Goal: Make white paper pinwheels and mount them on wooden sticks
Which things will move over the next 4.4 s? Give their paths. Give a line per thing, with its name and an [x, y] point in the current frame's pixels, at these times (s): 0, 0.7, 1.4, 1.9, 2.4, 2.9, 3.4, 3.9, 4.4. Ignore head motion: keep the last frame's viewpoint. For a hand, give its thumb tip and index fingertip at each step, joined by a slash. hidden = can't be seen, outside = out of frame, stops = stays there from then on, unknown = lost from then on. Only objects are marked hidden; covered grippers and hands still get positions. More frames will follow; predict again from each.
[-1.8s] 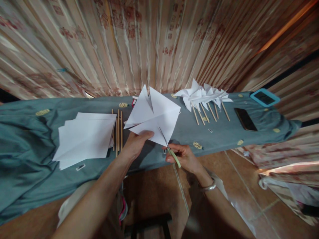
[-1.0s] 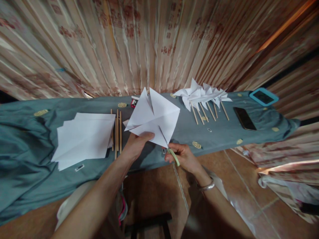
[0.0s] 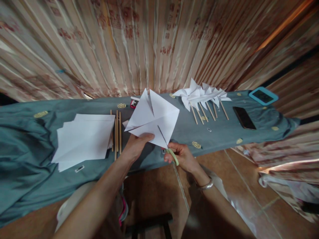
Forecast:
white paper square with diagonal cuts: [154, 118] [154, 119] [154, 120] [154, 120] [153, 120] [153, 120] [154, 120] [154, 120] [142, 117]
scissors with light green handles: [168, 149] [169, 149] [167, 148] [167, 148] [167, 148] [167, 148] [168, 148] [168, 148] [181, 155]
left hand: [155, 136]/[151, 126] [155, 136]/[151, 127] [154, 136]/[151, 126] [154, 136]/[150, 126] [154, 136]/[149, 126] [154, 136]/[149, 124] [154, 136]/[150, 125] [156, 137]/[153, 124] [143, 130]/[137, 120]
right hand: [162, 158]/[162, 152] [165, 157]/[163, 154] [163, 158]/[161, 155] [163, 156]/[159, 154] [162, 156]/[159, 154] [161, 157]/[159, 153] [162, 156]/[160, 154] [161, 156]/[160, 154] [182, 166]/[176, 161]

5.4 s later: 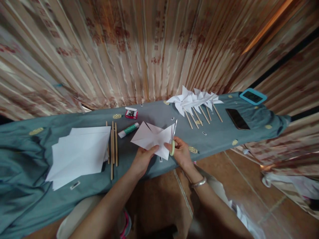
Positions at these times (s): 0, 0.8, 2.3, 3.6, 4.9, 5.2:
white paper square with diagonal cuts: [155, 139] [135, 124] [140, 126] [143, 127] [146, 131] [146, 131]
scissors with light green handles: [173, 139] [162, 158] stops
left hand: [161, 146]/[158, 140] [146, 136]/[140, 128] [150, 140]/[144, 134] [152, 143]/[148, 139] [155, 146]/[153, 142] [155, 147]/[153, 143]
right hand: [163, 145]/[166, 141] [161, 167]/[158, 165] [159, 167]/[158, 164] stops

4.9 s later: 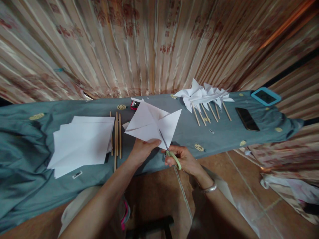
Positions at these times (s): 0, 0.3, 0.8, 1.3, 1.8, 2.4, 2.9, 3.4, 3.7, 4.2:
white paper square with diagonal cuts: [153, 123] [153, 124] [156, 126] [156, 127] [156, 126] [156, 127] [157, 127] [156, 132] [154, 136] [153, 132]
scissors with light green handles: [169, 152] [169, 152] [169, 151] [170, 151] [170, 150] [170, 150] [171, 154] [194, 137] [191, 129] [190, 127]
left hand: [162, 141]/[159, 136] [162, 141]/[159, 137] [162, 143]/[159, 138] [164, 143]/[160, 138] [164, 143]/[159, 138] [164, 143]/[160, 140] [164, 143]/[160, 137] [154, 150]/[155, 144] [150, 146]/[147, 129] [145, 146]/[142, 127]
right hand: [165, 162]/[162, 156] [165, 163]/[162, 156] [165, 160]/[163, 158] [164, 162]/[162, 156] [164, 161]/[163, 156] [164, 160]/[165, 158] [165, 163]/[164, 159] [191, 141]/[195, 133] [192, 135]/[197, 125] [176, 132]/[176, 125]

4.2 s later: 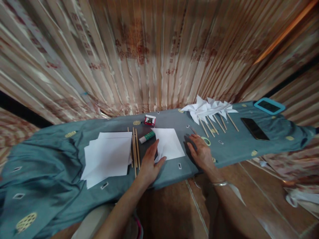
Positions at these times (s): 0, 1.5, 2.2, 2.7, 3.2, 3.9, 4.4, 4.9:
green and white glue stick: [148, 137] [177, 138] [185, 134] [174, 136] [171, 138] [169, 139] stops
translucent white glue stick cap: [143, 140] [166, 143] [162, 151] [178, 163] stops
left hand: [162, 157]/[158, 140] [171, 146]/[169, 139] [166, 151]/[166, 146] [178, 167]/[178, 161] stops
right hand: [189, 143]/[187, 137] [178, 137]/[174, 137] [188, 129]/[185, 130] [174, 136]/[173, 132] [170, 139]/[170, 133] [173, 140]/[170, 131] [172, 139]/[165, 133] [170, 139]/[165, 133]

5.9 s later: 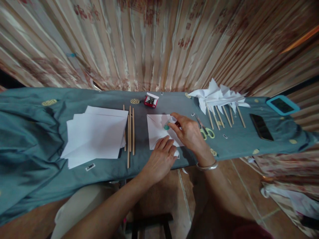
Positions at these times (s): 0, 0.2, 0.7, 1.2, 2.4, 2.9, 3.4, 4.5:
green and white glue stick: [168, 124] [169, 125] [169, 125] [169, 125] [185, 125] [177, 131] [172, 136] [142, 122]
translucent white glue stick cap: [176, 153] [176, 153] [176, 153] [176, 153] [161, 130] [162, 132] [161, 137] [135, 125]
left hand: [176, 157]/[175, 151] [176, 157]/[175, 151] [176, 157]/[175, 151] [176, 157]/[175, 150] [165, 134]/[162, 126] [165, 137]/[162, 128] [163, 141]/[162, 134] [137, 126]/[138, 119]
right hand: [169, 124]/[168, 115] [171, 124]/[166, 116] [173, 125]/[166, 118] [167, 127]/[170, 121] [190, 126]/[189, 123] [183, 131]/[181, 127] [179, 134]/[175, 132] [167, 150]/[165, 141]

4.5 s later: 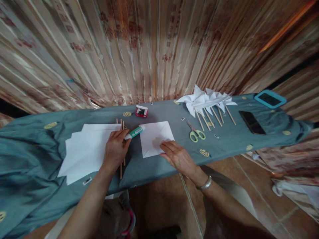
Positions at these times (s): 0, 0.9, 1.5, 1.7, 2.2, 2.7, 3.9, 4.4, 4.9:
white paper square with diagonal cuts: [157, 138] [158, 136] [158, 137] [161, 139] [169, 144] [170, 140] stops
left hand: [130, 137]/[131, 130] [156, 157]/[157, 143] [159, 154]/[158, 146] [155, 150]/[154, 142] [136, 138]/[139, 130] [165, 156]/[172, 148] [164, 166]/[178, 153] [166, 165]/[177, 151] [165, 167]/[176, 150]
right hand: [160, 156]/[158, 149] [172, 153]/[169, 147] [169, 150]/[164, 149] [175, 151]/[170, 149] [182, 159]/[176, 151] [178, 156]/[175, 156] [177, 151]/[173, 150] stops

